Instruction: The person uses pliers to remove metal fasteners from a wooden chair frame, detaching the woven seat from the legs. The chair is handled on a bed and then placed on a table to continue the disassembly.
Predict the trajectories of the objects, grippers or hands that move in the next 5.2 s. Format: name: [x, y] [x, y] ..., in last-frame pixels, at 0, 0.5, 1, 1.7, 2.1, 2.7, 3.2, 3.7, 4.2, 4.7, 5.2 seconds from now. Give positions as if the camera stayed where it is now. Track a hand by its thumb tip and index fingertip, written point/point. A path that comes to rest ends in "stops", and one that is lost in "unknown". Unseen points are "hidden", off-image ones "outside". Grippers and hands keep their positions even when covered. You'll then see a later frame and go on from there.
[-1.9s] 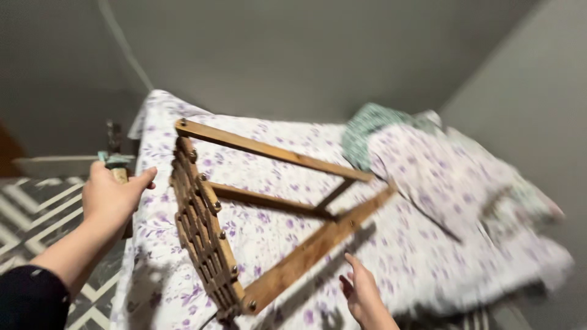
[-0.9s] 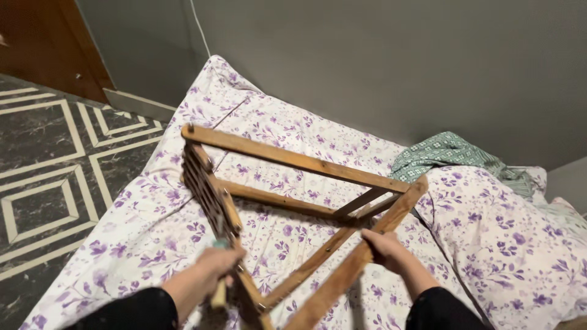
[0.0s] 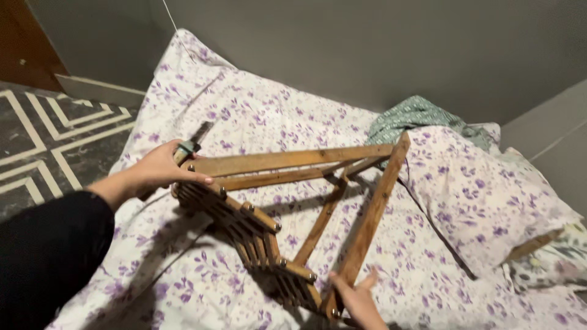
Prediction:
teal-handled pliers: [184, 152] [165, 176] [163, 215] [154, 272] outside outside outside outside [312, 328] outside outside
wooden folding chair frame with slatted seat: [293, 215] [294, 227] [284, 237] [275, 247] stops
left hand: [207, 179]/[197, 155] [196, 207]/[172, 178] [200, 240]/[168, 212] [180, 278]/[178, 263] [278, 314]/[280, 315] outside outside outside outside outside outside
right hand: [333, 275]/[376, 269] [343, 293]/[384, 264] [348, 276]/[387, 243] outside/[216, 328] outside outside outside outside outside outside outside

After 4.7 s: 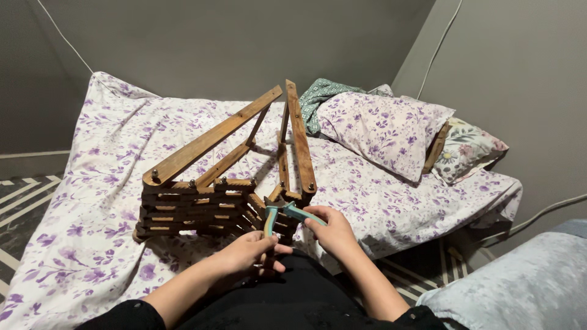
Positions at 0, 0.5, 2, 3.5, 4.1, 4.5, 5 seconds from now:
teal-handled pliers: [280, 211] [280, 210] [292, 216] [305, 208] [297, 217] [301, 210] [292, 218]
left hand: [274, 236]/[279, 243] [286, 231]/[293, 245] [210, 162]/[184, 155] stops
right hand: [305, 220]/[304, 209] [304, 209]/[304, 202] [287, 246]/[316, 233] [324, 234]/[318, 200] [297, 249]/[316, 226] [309, 241]/[317, 217] [294, 252]/[315, 227]

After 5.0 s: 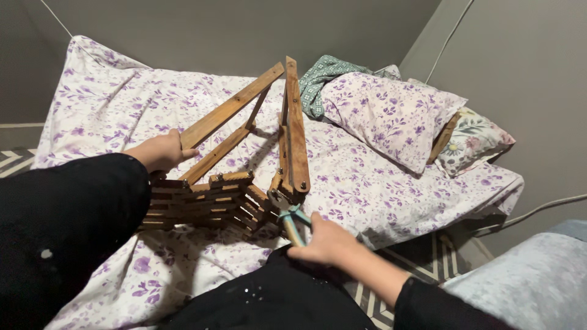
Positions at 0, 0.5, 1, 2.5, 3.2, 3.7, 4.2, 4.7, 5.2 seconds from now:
teal-handled pliers: [293, 215] [283, 221] [297, 211] [285, 221] [282, 222] [331, 229] [371, 234] [359, 235] [352, 230]
wooden folding chair frame with slatted seat: [232, 163] [233, 163] [233, 164] [232, 162] [231, 163] [232, 162] [224, 166] [215, 165] [214, 166]
left hand: [199, 154]/[173, 141] [198, 152]/[176, 138] [200, 153]/[176, 140] [199, 153]/[174, 141] [197, 152]/[173, 141] [196, 152]/[171, 143] [177, 145]/[144, 142] [159, 132]/[122, 121] [164, 133]/[131, 126]
right hand: [295, 253]/[316, 224] [271, 256]/[310, 234] [311, 246]/[315, 214] [278, 255]/[305, 236] [271, 255]/[308, 236] [340, 246]/[339, 261] [380, 256]/[378, 270] [368, 254]/[366, 275] [364, 252]/[361, 267]

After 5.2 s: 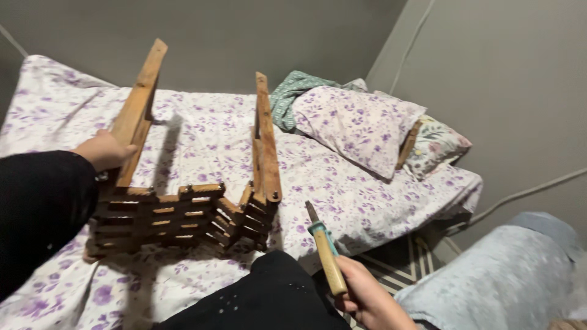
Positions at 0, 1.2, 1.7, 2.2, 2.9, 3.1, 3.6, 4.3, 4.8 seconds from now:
teal-handled pliers: [320, 237] [285, 232] [219, 196] [253, 163] [227, 155] [225, 154] [226, 146] [123, 175] [123, 147]
wooden folding chair frame with slatted seat: [188, 181] [200, 174] [200, 174] [200, 174] [200, 174] [200, 174] [200, 174] [218, 163] [227, 164]
left hand: [134, 147]/[99, 141] [216, 260]/[223, 269] [238, 215]/[240, 223] [258, 187]/[268, 197] [238, 171]/[252, 180] [238, 162]/[248, 172] [240, 153]/[259, 160] [164, 165]/[141, 195] [169, 160]/[112, 172]
right hand: [333, 258]/[329, 273] [299, 246]/[292, 252] [241, 206]/[241, 212] [276, 141]/[275, 143] [239, 123]/[237, 124] [234, 128]/[232, 127] [257, 135]/[226, 106] [298, 145]/[280, 142] [306, 142]/[302, 143]

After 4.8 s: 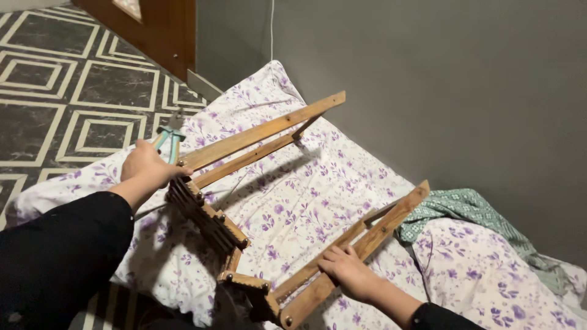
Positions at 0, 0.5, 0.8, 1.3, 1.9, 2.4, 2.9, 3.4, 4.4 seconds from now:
teal-handled pliers: [169, 138] [165, 133] [160, 133] [159, 138] [161, 136] [151, 217] [189, 329] outside outside
wooden folding chair frame with slatted seat: [266, 215] [272, 218] [263, 222] [257, 221] [257, 223] [246, 218] [246, 218] [246, 218] [254, 214]
left hand: [190, 173]/[145, 149] [188, 165]/[143, 150] [186, 164]/[137, 151] [186, 167]/[136, 155] [191, 156]/[151, 157] [127, 236]/[140, 223] outside outside [230, 315]/[226, 289]
right hand: [334, 277]/[327, 275] [354, 289]/[342, 284] [339, 292]/[326, 287] [339, 290]/[326, 280] [336, 297]/[310, 265] [345, 260]/[336, 249] outside outside outside

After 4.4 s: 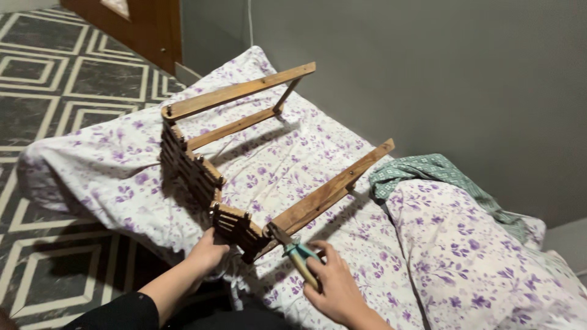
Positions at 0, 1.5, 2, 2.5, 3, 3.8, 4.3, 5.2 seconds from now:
teal-handled pliers: [295, 251] [295, 240] [279, 264] [294, 237] [274, 262] [290, 248] [282, 257] [278, 262]
wooden folding chair frame with slatted seat: [240, 165] [233, 177] [232, 175] [230, 177] stops
left hand: [228, 246]/[223, 230] [211, 226]/[227, 216] [211, 228]/[226, 217] [211, 227]/[224, 220] [211, 228]/[221, 223] [210, 229]/[216, 227] stops
right hand: [307, 285]/[310, 272] [324, 267]/[305, 232] [270, 303]/[291, 263] [320, 262]/[299, 225] [262, 301]/[283, 270] [304, 279]/[299, 244] [285, 296]/[299, 253] [273, 300]/[294, 268]

